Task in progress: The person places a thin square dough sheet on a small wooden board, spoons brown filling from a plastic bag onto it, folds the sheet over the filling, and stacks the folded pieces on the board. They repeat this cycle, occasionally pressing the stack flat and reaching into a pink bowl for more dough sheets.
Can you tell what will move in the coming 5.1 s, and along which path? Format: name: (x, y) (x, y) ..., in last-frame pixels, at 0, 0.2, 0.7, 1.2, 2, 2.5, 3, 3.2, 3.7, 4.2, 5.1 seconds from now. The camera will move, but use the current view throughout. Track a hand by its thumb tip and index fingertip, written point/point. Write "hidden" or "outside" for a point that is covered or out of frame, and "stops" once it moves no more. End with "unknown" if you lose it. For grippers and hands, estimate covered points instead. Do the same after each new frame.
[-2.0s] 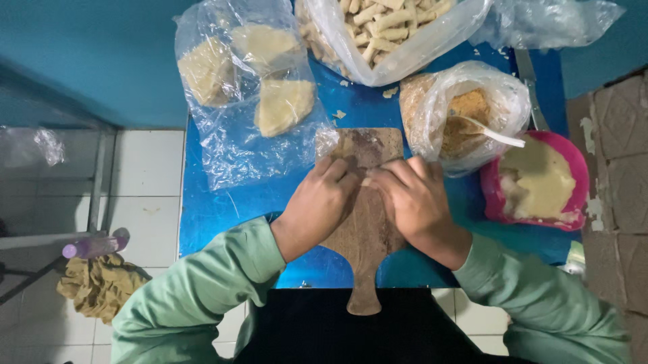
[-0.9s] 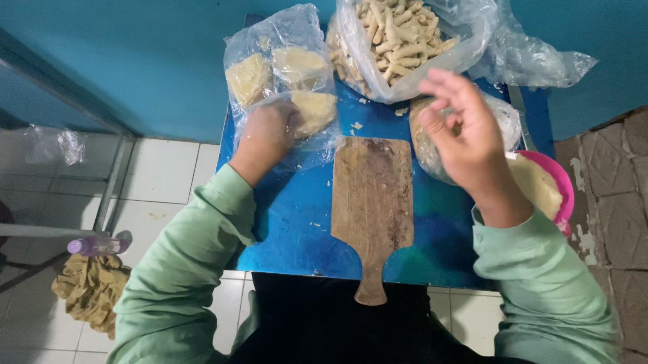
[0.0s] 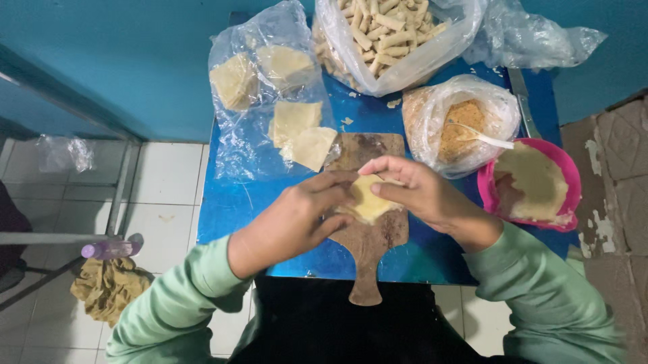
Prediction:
thin bunch of dough sheets with torn sheet: (371, 197) (376, 192) (368, 182) (370, 183) (370, 185) (368, 191) (324, 141) (337, 150) (351, 176) (334, 155) (360, 188)
small stack of dough sheets: (310, 148) (317, 148) (302, 133) stops
thin dough sheet: hidden hidden hidden hidden hidden (397, 155) (368, 151) (367, 144) stops
thin dough sheet: hidden hidden hidden hidden hidden hidden hidden hidden (390, 154) (366, 159) (365, 157)
left hand: (346, 224)/(349, 207) (323, 147)/(321, 131) (338, 144)/(380, 165) (354, 207)/(375, 157) (358, 204)/(369, 155) (357, 206)/(363, 153) (325, 157)/(302, 115) (336, 166)/(321, 124) (354, 185)/(343, 139) (339, 168)/(307, 117) (357, 186)/(356, 148)
right hand: (375, 187)/(361, 175) (383, 184)/(372, 169) (378, 175)/(380, 146) (371, 207)/(370, 195) (383, 197)/(380, 189) (426, 153)/(418, 151) (370, 176)/(371, 169) (358, 189)/(369, 166) (415, 147)/(413, 146) (370, 181)/(371, 174) (371, 214)/(371, 211)

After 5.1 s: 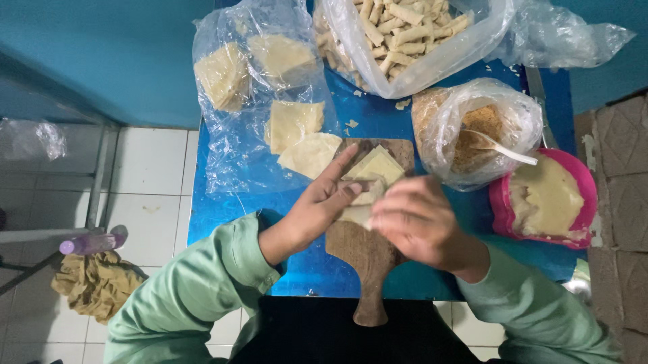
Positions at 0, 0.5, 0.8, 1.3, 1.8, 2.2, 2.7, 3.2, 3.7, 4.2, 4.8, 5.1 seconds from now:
thin bunch of dough sheets with torn sheet: (361, 193) (339, 195) (302, 218) (265, 214) stops
small stack of dough sheets: (310, 154) (310, 154) (310, 154) (319, 148) (323, 156) (333, 203) (343, 202) (335, 180) (332, 191) (349, 199) (357, 191) (359, 189)
thin dough sheet: (357, 213) (371, 211) (370, 205) (368, 195) (369, 187) hidden hidden hidden hidden hidden hidden hidden
thin dough sheet: hidden hidden hidden hidden hidden hidden (360, 232) (380, 226) (379, 210) stops
left hand: (359, 191)/(357, 147) (327, 197)/(336, 159) (284, 210)/(293, 200) (300, 175)/(307, 161) (298, 170)/(296, 160) (315, 180)/(330, 184) (323, 182)/(339, 183) (310, 161)/(319, 167) (314, 167)/(322, 170) (333, 178)/(345, 180) (358, 211)/(360, 172) (364, 219)/(362, 172)
right hand: (375, 223)/(375, 222) (381, 196)/(385, 190) (381, 183)/(386, 177) (381, 172)/(387, 166) (388, 164)/(394, 153) (356, 238)/(352, 211) (378, 219)/(374, 213) (379, 204)/(375, 196) (385, 194)/(375, 159) (375, 204)/(379, 190) (380, 212)/(374, 202) (377, 208)/(373, 201)

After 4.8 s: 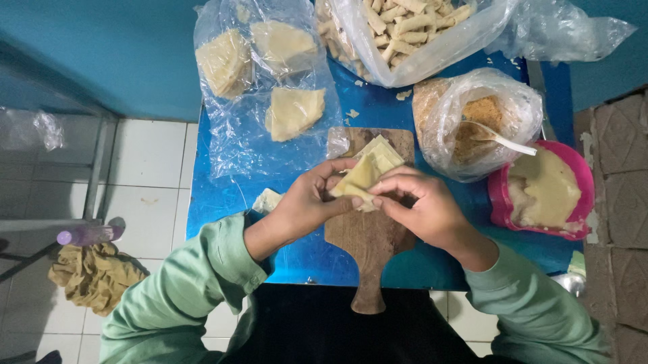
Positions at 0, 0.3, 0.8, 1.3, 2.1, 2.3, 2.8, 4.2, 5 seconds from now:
small stack of dough sheets: (356, 181) (359, 179) (335, 156) (331, 153) (335, 171) (334, 171) (334, 171) (356, 167) (342, 164)
thin dough sheet: hidden hidden (437, 163) (367, 197) (375, 204) (376, 204) (377, 205) (371, 213) (371, 213)
left hand: (357, 202)/(359, 163) (364, 210)/(361, 163) (335, 168)/(328, 134) (332, 166)/(323, 135) (328, 179)/(333, 151) (327, 179)/(333, 151) (328, 179)/(333, 151) (346, 193)/(350, 150) (337, 177)/(341, 148)
right hand: (379, 203)/(373, 194) (376, 200)/(373, 193) (447, 156)/(449, 156) (388, 217)/(376, 210) (400, 189)/(403, 186) (402, 193)/(406, 190) (404, 199)/(410, 193) (365, 193)/(370, 178) (462, 164)/(451, 153)

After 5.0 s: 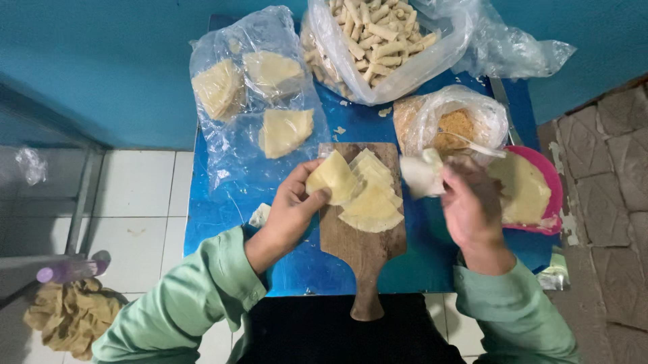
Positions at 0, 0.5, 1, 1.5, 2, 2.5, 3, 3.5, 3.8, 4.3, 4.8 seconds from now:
small stack of dough sheets: (332, 179) (331, 178) (332, 179) (331, 179) (357, 193) (361, 194) (359, 193) (359, 204) (341, 187) (336, 187) (359, 199)
thin dough sheet: (423, 174) (367, 213) (367, 219) (368, 220) (363, 231) (363, 231) (363, 231) (363, 231) (363, 231) hidden hidden
thin dough sheet: hidden hidden hidden hidden hidden hidden hidden (403, 196) (432, 187) (367, 221) (364, 234)
left hand: (328, 192)/(330, 164) (325, 190)/(327, 163) (327, 192)/(330, 166) (327, 192)/(330, 165) (337, 217)/(351, 180) (355, 222)/(362, 185) (350, 219)/(360, 184) (346, 209)/(356, 190) (331, 196)/(338, 179) (330, 195)/(337, 178) (348, 222)/(358, 187)
right hand: (444, 173)/(433, 163) (377, 229)/(380, 225) (387, 221)/(392, 216) (391, 223)/(395, 222) (367, 227)/(370, 211) (364, 217)/(367, 206) (366, 215)/(366, 206) (427, 193)/(416, 178) (428, 195)/(435, 186) (372, 238)/(373, 231) (369, 236)/(377, 217)

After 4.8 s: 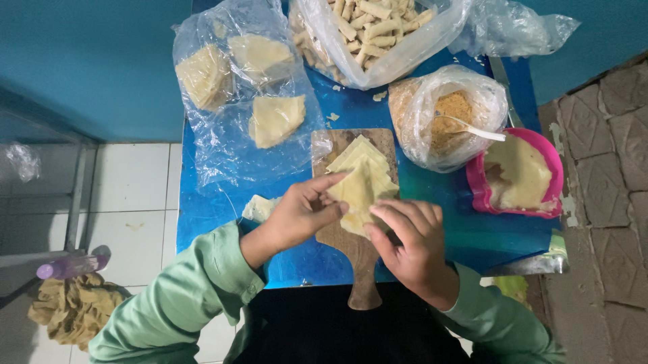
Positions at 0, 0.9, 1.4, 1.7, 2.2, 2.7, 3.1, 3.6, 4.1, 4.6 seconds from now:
small stack of dough sheets: (355, 188) (360, 193) (352, 208) (303, 206) (268, 213) (350, 238) (369, 233) (378, 238) stops
thin dough sheet: hidden hidden (400, 195) (381, 206) (365, 216) hidden hidden hidden hidden hidden
left hand: (345, 212)/(355, 176) (348, 221)/(358, 181) (325, 220)/(343, 187) (287, 218)/(293, 185) (268, 211)/(264, 204) (331, 225)/(327, 195) (346, 227)/(342, 209) (350, 230)/(340, 211) (340, 222)/(332, 211) (340, 222)/(334, 211)
right hand: (366, 225)/(374, 206) (372, 216)/(371, 210) (430, 194)/(414, 180) (398, 212)/(400, 206) (367, 235)/(366, 231) (363, 239)/(372, 201) (367, 216)/(372, 185) (383, 217)/(399, 187) (475, 205)/(481, 172) (467, 198)/(474, 184)

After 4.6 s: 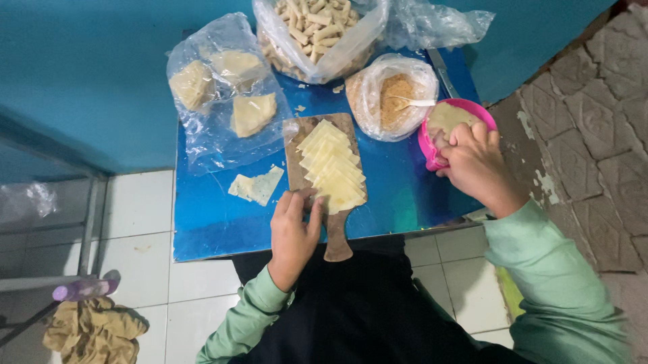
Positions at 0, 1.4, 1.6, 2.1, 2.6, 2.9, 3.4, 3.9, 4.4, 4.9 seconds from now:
left hand: (320, 201)/(313, 192) (332, 197)/(319, 165) stops
right hand: (437, 175)/(441, 161) (368, 186)/(333, 177) (372, 172)/(333, 165) (361, 157)/(328, 149) (450, 159)/(444, 139) (443, 179)/(447, 164) (439, 179)/(446, 159) (366, 161)/(331, 151) (368, 149)/(330, 147) (361, 141)/(327, 131)

